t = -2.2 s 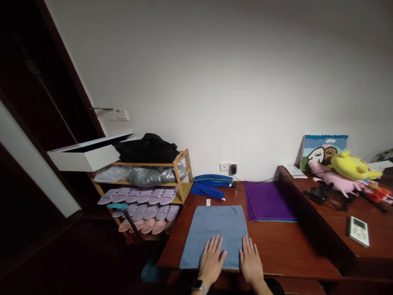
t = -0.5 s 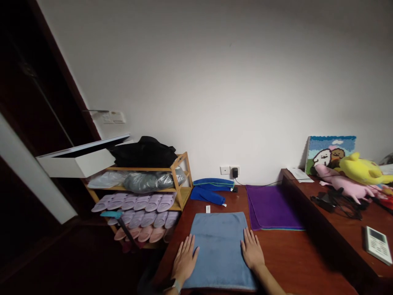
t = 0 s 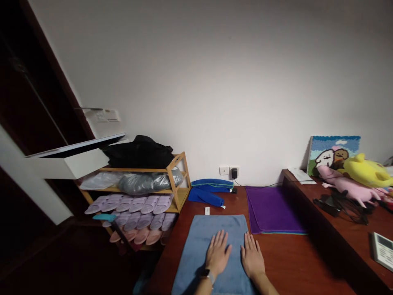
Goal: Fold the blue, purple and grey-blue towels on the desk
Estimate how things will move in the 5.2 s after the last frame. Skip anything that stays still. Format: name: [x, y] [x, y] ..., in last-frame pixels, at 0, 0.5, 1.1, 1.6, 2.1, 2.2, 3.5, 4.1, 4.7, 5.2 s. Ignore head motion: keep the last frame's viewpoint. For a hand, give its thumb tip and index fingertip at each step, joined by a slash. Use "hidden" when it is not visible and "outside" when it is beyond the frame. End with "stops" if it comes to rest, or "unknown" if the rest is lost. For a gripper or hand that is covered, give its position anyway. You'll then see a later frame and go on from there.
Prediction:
right hand: [242, 246]/[244, 235] [239, 233]/[240, 222] [237, 227]/[241, 218] [237, 227]/[241, 218] [238, 227]/[242, 217] [238, 227]/[242, 217] [239, 226]/[242, 217] [240, 243]/[243, 231] [240, 252]/[242, 239] [240, 252]/[243, 238]

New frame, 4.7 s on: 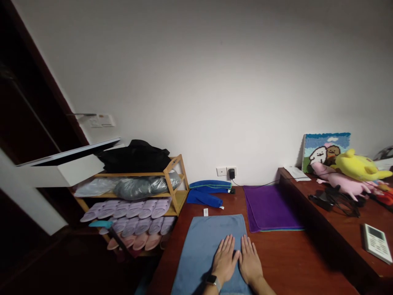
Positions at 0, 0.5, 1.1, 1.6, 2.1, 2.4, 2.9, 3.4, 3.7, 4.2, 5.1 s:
left hand: [237, 252]/[236, 236] [195, 257]/[193, 244] [235, 258]/[234, 242] [204, 263]/[205, 246] [198, 276]/[196, 259] [188, 278]/[186, 261] [227, 290]/[230, 267] [189, 289]/[188, 268] [188, 290]/[186, 269] [239, 290]/[239, 268] [193, 293]/[189, 276]
right hand: [240, 251]/[241, 238] [239, 251]/[242, 237] [241, 266]/[243, 250] [241, 267]/[245, 250] [241, 266]/[245, 250] [242, 268]/[246, 252] [242, 285]/[246, 266] [243, 285]/[246, 266] [243, 286]/[246, 267] [243, 286]/[245, 266] [239, 261]/[244, 246]

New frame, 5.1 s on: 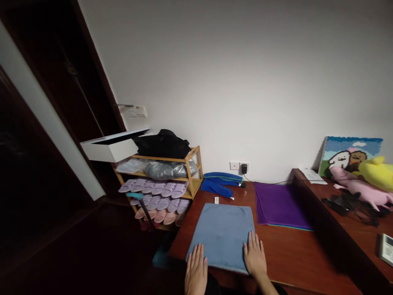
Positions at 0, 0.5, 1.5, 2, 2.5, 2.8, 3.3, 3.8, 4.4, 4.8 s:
left hand: [203, 261]/[201, 246] [240, 242]/[240, 229] [206, 235]/[205, 224] [239, 231]/[239, 221] [209, 225]/[206, 216] [208, 225]/[206, 216] [210, 222]/[208, 213] [224, 213]/[223, 205] [208, 210]/[205, 203] [225, 220]/[226, 212]
right hand: [244, 245]/[250, 233] [245, 245]/[250, 233] [246, 229]/[250, 220] [246, 229]/[249, 220] [246, 227]/[249, 220] [243, 217]/[247, 210] stops

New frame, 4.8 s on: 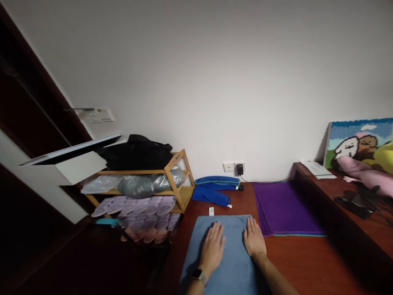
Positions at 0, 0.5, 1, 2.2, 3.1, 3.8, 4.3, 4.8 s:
grey-blue towel: [227, 256] [227, 256] [227, 256] [224, 259] [226, 262] [225, 263] [224, 265] [222, 264]
left hand: [222, 239]/[223, 227] [194, 263]/[193, 246] outside [195, 217]/[195, 222] [196, 242]/[194, 244] [191, 258]/[189, 263] [188, 258]/[188, 264] [187, 258]/[189, 261]
right hand: [246, 230]/[249, 219] [246, 230]/[249, 219] outside/[247, 291] [252, 217]/[249, 217] [252, 229]/[250, 220] [251, 231]/[250, 220] [250, 234]/[251, 222] [247, 234]/[250, 222]

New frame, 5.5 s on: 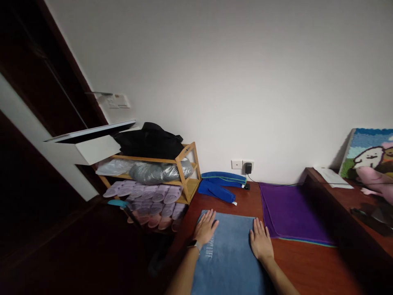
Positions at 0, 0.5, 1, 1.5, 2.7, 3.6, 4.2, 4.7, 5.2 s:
grey-blue towel: [229, 254] [229, 254] [229, 254] [229, 254] [229, 254] [229, 254] [229, 254] [225, 265] outside
left hand: [218, 222]/[216, 211] [228, 229]/[228, 216] [196, 240]/[196, 227] [252, 277]/[252, 254] [208, 266]/[205, 248] [229, 225]/[229, 215] [194, 251]/[198, 236] unknown
right hand: [252, 231]/[255, 220] [252, 231]/[255, 220] [252, 231]/[255, 219] [254, 267]/[258, 250] [255, 277]/[258, 258] [249, 228]/[254, 218] [249, 245]/[247, 232] outside outside

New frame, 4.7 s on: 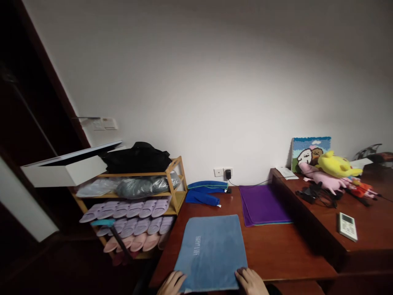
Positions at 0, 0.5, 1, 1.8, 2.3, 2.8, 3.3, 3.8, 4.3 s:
grey-blue towel: [212, 250] [225, 256] [272, 225] [261, 203] [262, 211] [259, 225] [263, 220] [259, 217] [260, 220]
purple towel stack: [264, 204] [264, 204] [264, 204] [264, 204] [258, 189] [261, 208] [262, 244] stops
right hand: [242, 278]/[233, 271] [268, 255]/[259, 254] [290, 186]/[288, 188] [285, 214]/[283, 212] [289, 228]/[284, 222] [292, 230]/[287, 228] [293, 221]/[292, 225] [281, 204]/[278, 205] [271, 242]/[268, 242]

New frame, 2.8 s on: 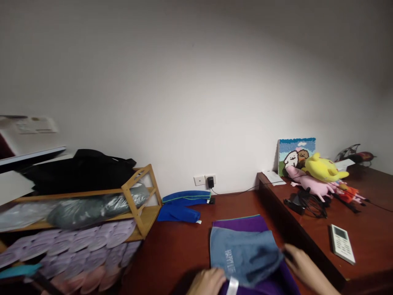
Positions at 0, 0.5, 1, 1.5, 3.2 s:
grey-blue towel: [244, 253] [248, 250] [245, 239] [246, 243] [246, 243]
purple towel stack: [247, 226] [250, 275] stops
left hand: [222, 276]/[225, 280] [221, 249]/[221, 255] [221, 219]/[223, 217] [234, 266]/[237, 256] unknown
right hand: [284, 258]/[278, 254] [285, 248]/[284, 252] [270, 221]/[267, 221] [260, 274]/[256, 272] outside/[294, 293]

